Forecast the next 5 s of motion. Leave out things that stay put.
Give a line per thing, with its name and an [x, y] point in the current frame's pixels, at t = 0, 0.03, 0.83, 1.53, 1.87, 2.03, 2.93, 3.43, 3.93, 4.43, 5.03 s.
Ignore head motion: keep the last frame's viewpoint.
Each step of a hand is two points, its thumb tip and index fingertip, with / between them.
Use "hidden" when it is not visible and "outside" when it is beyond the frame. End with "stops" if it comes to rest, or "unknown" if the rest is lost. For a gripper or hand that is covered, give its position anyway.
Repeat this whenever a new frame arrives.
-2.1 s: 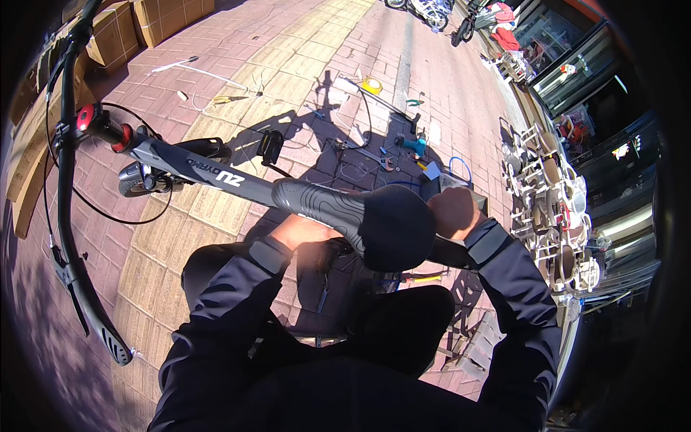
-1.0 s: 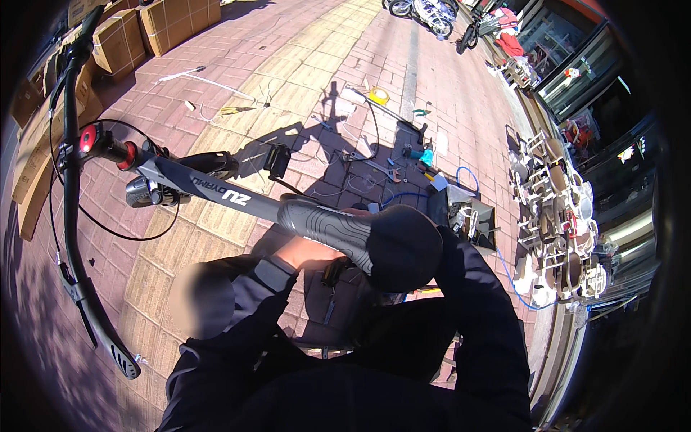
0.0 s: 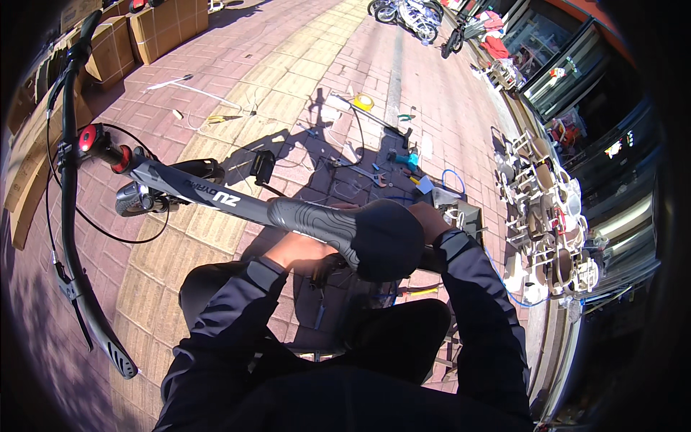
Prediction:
left hand: [351, 249]/[358, 212] [350, 249]/[358, 213] [344, 252]/[356, 223] [348, 247]/[360, 211] [340, 252]/[354, 224] [337, 250]/[348, 225] [341, 248]/[353, 229] [347, 248]/[360, 223] [347, 251]/[357, 232] [352, 252]/[359, 223] [341, 255]/[351, 233]
right hand: [401, 230]/[404, 225] [397, 229]/[400, 224] [376, 229]/[376, 227] [415, 234]/[419, 231] [379, 220]/[381, 218] [361, 218]/[365, 217] [372, 218]/[373, 215] [380, 229]/[378, 225] [432, 235]/[438, 231] [394, 237]/[389, 226] [381, 236]/[378, 230]

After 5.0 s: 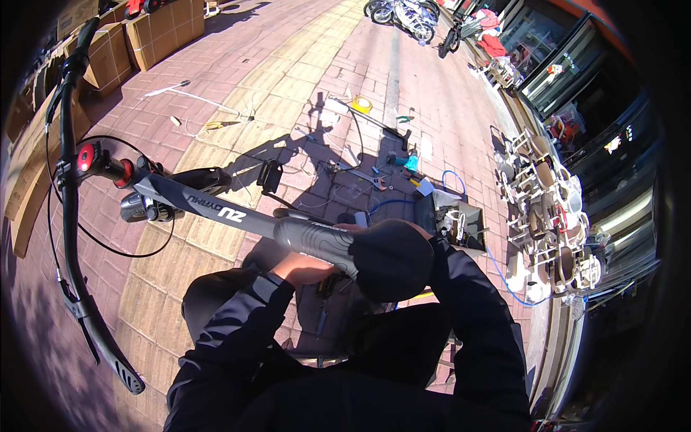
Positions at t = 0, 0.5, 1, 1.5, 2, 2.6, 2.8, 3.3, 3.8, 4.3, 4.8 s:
right hand: [382, 242]/[380, 236] [431, 246]/[438, 244] [395, 241]/[392, 232] [357, 236]/[359, 231] [399, 237]/[400, 233] [390, 237]/[392, 235] [385, 238]/[387, 235] [388, 249]/[388, 246] [430, 243]/[432, 241] [393, 256]/[390, 246] [388, 253]/[385, 243]

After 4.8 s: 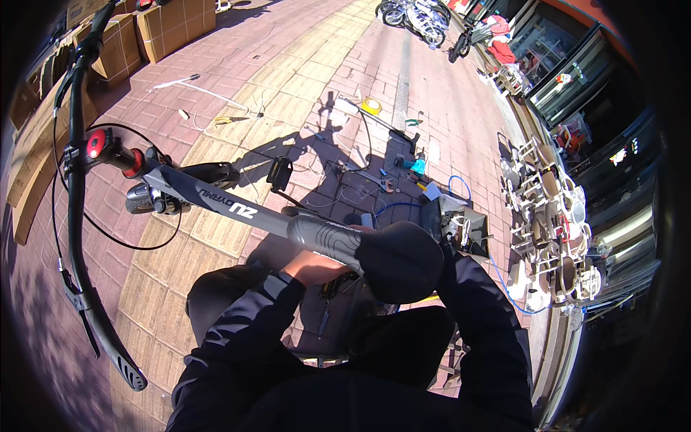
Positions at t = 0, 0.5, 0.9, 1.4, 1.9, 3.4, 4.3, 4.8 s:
grey children's bicycle: [288, 228] [287, 227] [287, 227] [289, 226] [311, 212] [298, 164] [299, 178] [288, 179]
long silver wrench: hidden hidden hidden hidden [383, 296] [316, 300] stops
left hand: [352, 265]/[360, 246] [357, 263]/[361, 248] [359, 266]/[363, 237] [367, 262]/[373, 222] [371, 223]/[377, 218] unknown
right hand: [394, 256]/[392, 246] [417, 259]/[415, 247] [438, 251]/[440, 246] [414, 258]/[412, 244] [376, 325]/[374, 336] [391, 156]/[395, 117] [394, 164]/[399, 122] [393, 168]/[399, 127]

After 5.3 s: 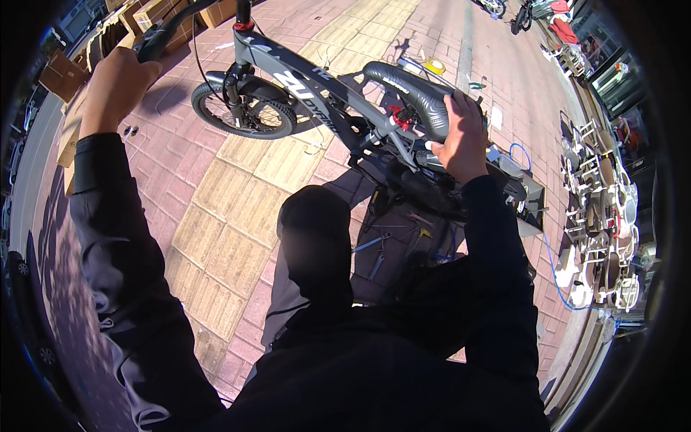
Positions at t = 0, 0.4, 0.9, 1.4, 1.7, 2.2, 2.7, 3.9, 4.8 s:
grey children's bicycle: [345, 113] [338, 132] [329, 129] [304, 128] [306, 131] [323, 131] [342, 126] [328, 124] [337, 122]
left hand: [152, 67]/[136, 68] [139, 127]/[119, 121] [136, 163]/[122, 158] [132, 184]/[111, 169] [133, 184]/[110, 167] [128, 180]/[109, 179] [137, 136]/[121, 135] [124, 147]/[160, 123] [148, 117]/[174, 100]
right hand: [434, 140]/[448, 95] [432, 167]/[457, 133] [448, 221]/[451, 224] [466, 206]/[471, 200] [470, 216]/[473, 208] [401, 227]/[404, 211] [384, 244]/[388, 241] [378, 264]/[384, 259] [377, 266]/[385, 263]

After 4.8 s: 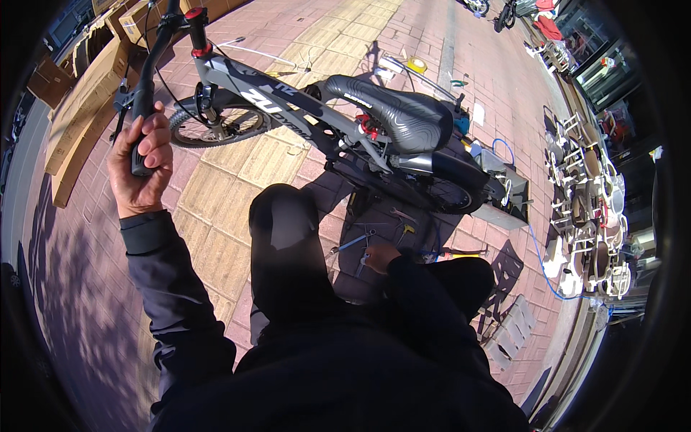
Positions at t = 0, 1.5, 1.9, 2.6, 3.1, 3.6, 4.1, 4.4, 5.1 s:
grey children's bicycle: [315, 121] [336, 124] [334, 124] [331, 123] [336, 129] [340, 128] [339, 128] [338, 129] [353, 111]
short open-ended spanner: [403, 215] [403, 215] [403, 215] [403, 215] [403, 215] [403, 215] [403, 215] [403, 215] [391, 225]
left hand: [135, 120]/[160, 103] [348, 89]/[350, 91] [357, 92]/[360, 97] [386, 107]/[379, 102] [372, 85]/[366, 89] [338, 66]/[359, 75] [341, 76]/[358, 81] [343, 74]/[362, 79] [326, 68]/[344, 76]
right hand: [362, 262]/[370, 260] [416, 159]/[429, 125] [368, 135]/[377, 99] [443, 157]/[454, 131] [453, 207]/[451, 207] [462, 199]/[462, 199] [452, 202]/[455, 190] [389, 233]/[385, 230] [380, 244]/[383, 249]

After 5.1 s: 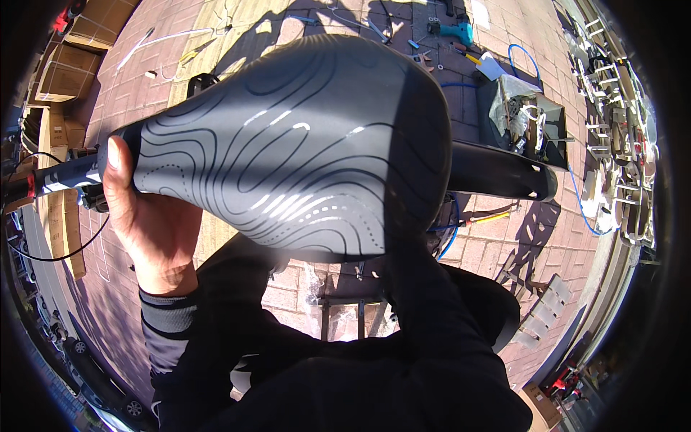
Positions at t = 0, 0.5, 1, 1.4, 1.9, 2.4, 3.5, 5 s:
grey children's bicycle: [205, 173] [192, 181] [186, 203] [177, 206] [173, 191] [180, 180] [173, 182] hidden
short open-ended spanner: [390, 202] [380, 212] [368, 199] [371, 186] hidden hidden hidden hidden
left hand: [101, 156]/[147, 119] [133, 117]/[173, 94] [169, 111]/[207, 100] [171, 115]/[210, 104] [171, 98]/[215, 92] [173, 80]/[212, 85] [193, 89]/[215, 87] unknown
right hand: [388, 205]/[393, 209] [379, 216]/[379, 220] [383, 198]/[385, 196] [388, 189]/[388, 182] [376, 190]/[379, 188] [378, 185]/[383, 182] [383, 190]/[388, 189] [391, 190]/[396, 190]

